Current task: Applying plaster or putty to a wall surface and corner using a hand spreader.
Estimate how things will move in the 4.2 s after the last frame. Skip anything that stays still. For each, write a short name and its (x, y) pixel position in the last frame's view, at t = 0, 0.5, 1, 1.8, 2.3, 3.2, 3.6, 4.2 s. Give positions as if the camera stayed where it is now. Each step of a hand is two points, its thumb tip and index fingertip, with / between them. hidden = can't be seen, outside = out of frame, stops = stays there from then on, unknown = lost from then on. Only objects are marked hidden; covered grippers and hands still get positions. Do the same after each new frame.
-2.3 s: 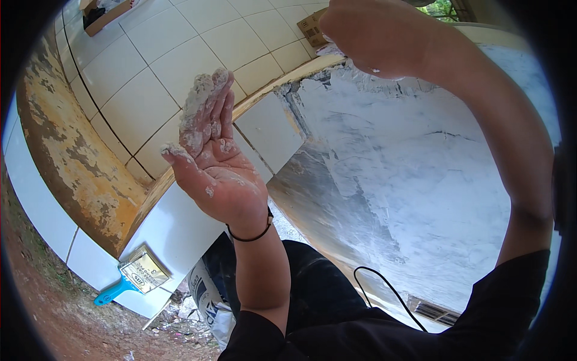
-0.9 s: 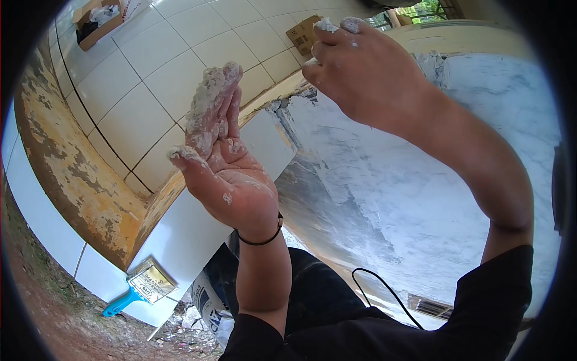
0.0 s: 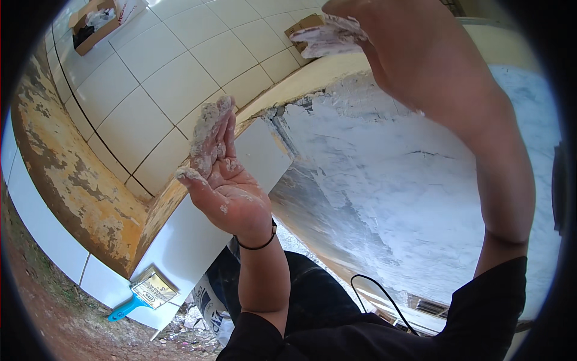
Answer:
red plastic putty spreader: (332, 39) (311, 63) (336, 99) (328, 85) (380, 102) (408, 119) (404, 131) (410, 130)
left hand: (177, 178)/(209, 109) (182, 172)/(215, 113) (183, 183)/(216, 121) (190, 188)/(229, 121) (205, 187)/(238, 129) (233, 157)/(280, 87) (189, 190)/(246, 80) (226, 186)/(274, 106)
right hand: (377, 52)/(356, 33) (336, 41)/(315, 31) (352, 86)/(338, 74) (385, 116)/(371, 95) (384, 158)/(378, 144) (402, 178)/(395, 161) (405, 191)/(400, 179) (396, 193)/(391, 175)

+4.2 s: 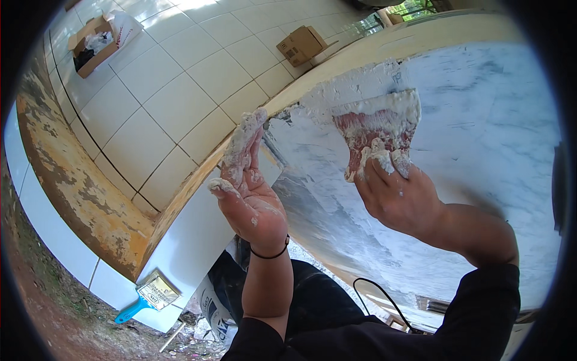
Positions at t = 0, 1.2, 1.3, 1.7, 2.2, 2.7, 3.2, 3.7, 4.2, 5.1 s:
red plastic putty spreader: (379, 129) (318, 77) (309, 80) (324, 81) (341, 84) (350, 131) (292, 27) (323, 58) (300, 76) (344, 134)
left hand: (206, 190)/(243, 124) (187, 197)/(219, 130) unknown
right hand: (371, 191)/(363, 173) (313, 55)/(307, 53) (308, 55)/(301, 53) (297, 83)/(296, 81) (303, 118)/(309, 112) (341, 173)/(336, 155) (323, 17)/(311, 1) (295, 52)/(289, 47) (270, 83)/(272, 76) (341, 176)/(337, 167)

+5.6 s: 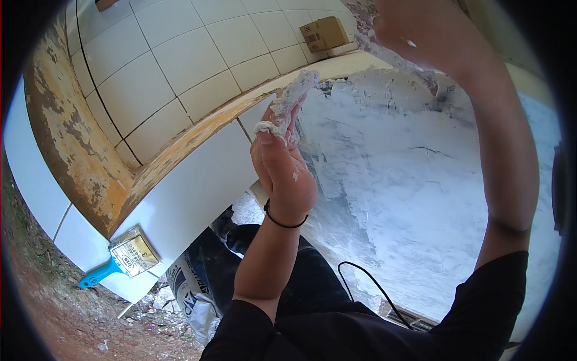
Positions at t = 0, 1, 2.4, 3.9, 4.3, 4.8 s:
red plastic putty spreader: (383, 50) (314, 71) (403, 49) (389, 120) (386, 92) (394, 139)
left hand: (250, 130)/(289, 86) (222, 109)/(262, 65) (310, 106)/(317, 101) (262, 131)/(280, 108) (269, 135)/(286, 114) (272, 133)/(289, 110)
right hand: (389, 20)/(386, 9) (343, 67)/(346, 68) (412, 23)/(412, 15) (386, 164)/(376, 151) (401, 143)/(391, 128) (403, 186)/(392, 169)

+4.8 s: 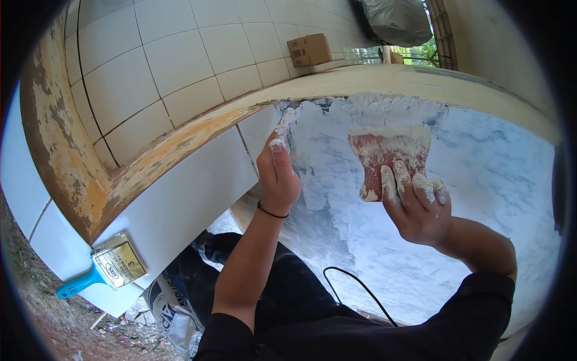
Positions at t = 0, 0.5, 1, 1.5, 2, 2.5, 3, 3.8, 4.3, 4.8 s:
red plastic putty spreader: (389, 155) (394, 149) (405, 127) (407, 131) (418, 129) (446, 141) (444, 155) (480, 156) (418, 104) (355, 118)
left hand: (277, 143)/(290, 122) (283, 149)/(292, 129) (287, 147)/(296, 125) (280, 142)/(292, 122) (281, 150)/(292, 130) (282, 148)/(297, 127) (311, 146)/(321, 127) (303, 145)/(315, 124) (257, 160)/(280, 126) (234, 163)/(256, 129)
right hand: (394, 197)/(386, 182) (389, 185)/(388, 181) (396, 166)/(395, 159) (433, 153)/(432, 139) (438, 135)/(444, 131) (467, 144)/(469, 141) (463, 156)/(468, 152) (488, 176)/(500, 157) (396, 136)/(399, 117) (320, 138)/(324, 125)

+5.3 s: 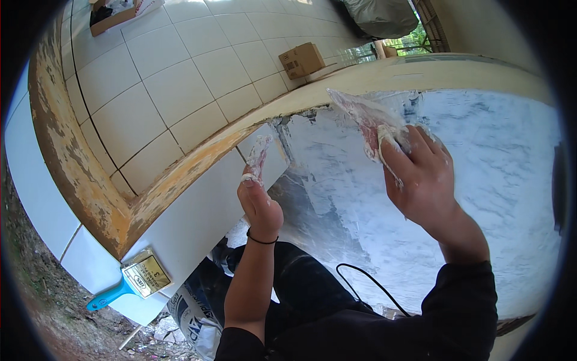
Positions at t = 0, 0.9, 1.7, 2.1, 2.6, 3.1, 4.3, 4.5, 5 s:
red plastic putty spreader: (371, 120) (373, 129) (366, 117) (381, 156) (397, 141) (395, 126) (437, 131) (442, 130) (450, 142)
left hand: (241, 179)/(257, 149) (254, 175)/(270, 151) (270, 169)/(282, 143) (270, 170)/(283, 142) (284, 157)/(299, 132) (278, 161)/(292, 135) (300, 150)/(310, 128) (299, 150)/(310, 128) (293, 155)/(304, 131)
right hand: (390, 158)/(385, 142) (371, 174)/(370, 166) (360, 163)/(362, 158) (376, 188)/(378, 186) (391, 176)/(394, 170) (389, 171)/(391, 164) (438, 160)/(445, 154) (445, 160)/(452, 152) (456, 179)/(470, 167)

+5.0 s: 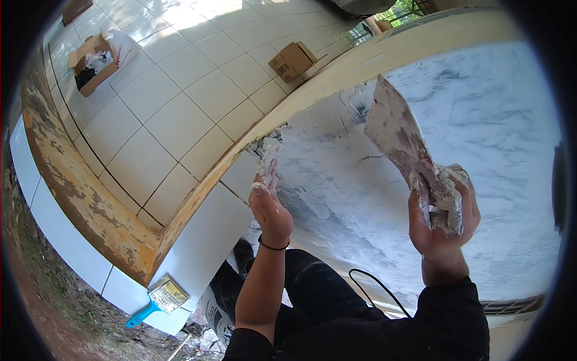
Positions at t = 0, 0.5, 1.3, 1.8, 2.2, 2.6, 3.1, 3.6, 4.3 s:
red plastic putty spreader: (404, 140) (353, 74) (381, 115) (389, 129) (350, 137) (369, 100) (383, 146) (361, 21) (299, 103)
left hand: (250, 188)/(266, 157) (222, 214)/(239, 179) (235, 213)/(251, 178) (251, 206)/(265, 175) (243, 211)/(257, 181) unknown
right hand: (420, 183)/(434, 167) (336, 109)/(334, 103) (393, 138)/(398, 125) (405, 153)/(409, 146) (377, 190)/(371, 196) (372, 145)/(368, 143) (386, 187)/(383, 187) (390, 29)/(392, 16) (297, 100)/(297, 90)

